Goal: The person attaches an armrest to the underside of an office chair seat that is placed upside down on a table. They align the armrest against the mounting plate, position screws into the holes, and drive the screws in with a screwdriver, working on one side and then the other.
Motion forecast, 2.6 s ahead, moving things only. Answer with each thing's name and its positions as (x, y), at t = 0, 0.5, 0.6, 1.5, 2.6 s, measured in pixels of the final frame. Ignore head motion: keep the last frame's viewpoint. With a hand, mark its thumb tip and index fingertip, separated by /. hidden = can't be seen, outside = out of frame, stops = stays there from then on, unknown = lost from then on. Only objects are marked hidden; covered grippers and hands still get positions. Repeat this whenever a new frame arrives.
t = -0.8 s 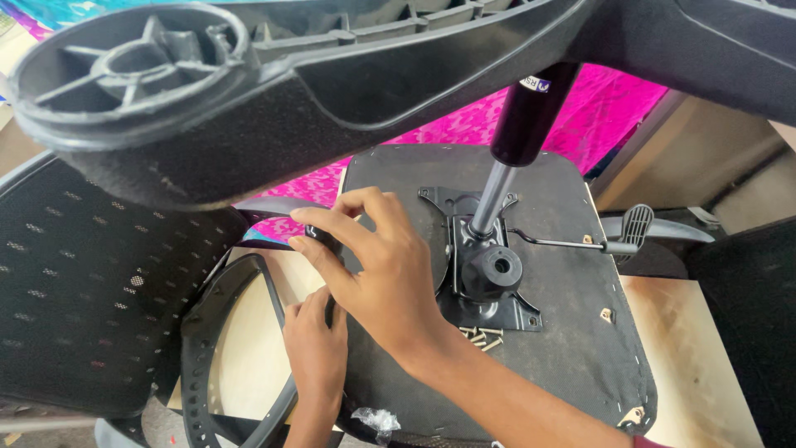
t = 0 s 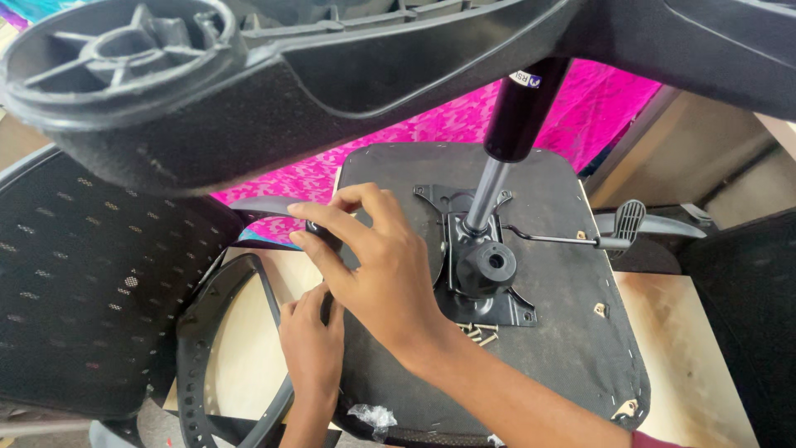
right hand: (299, 240)/(295, 206) (303, 235)/(294, 196) (310, 229)/(299, 186) (301, 232)/(297, 194) (302, 229)/(291, 193)

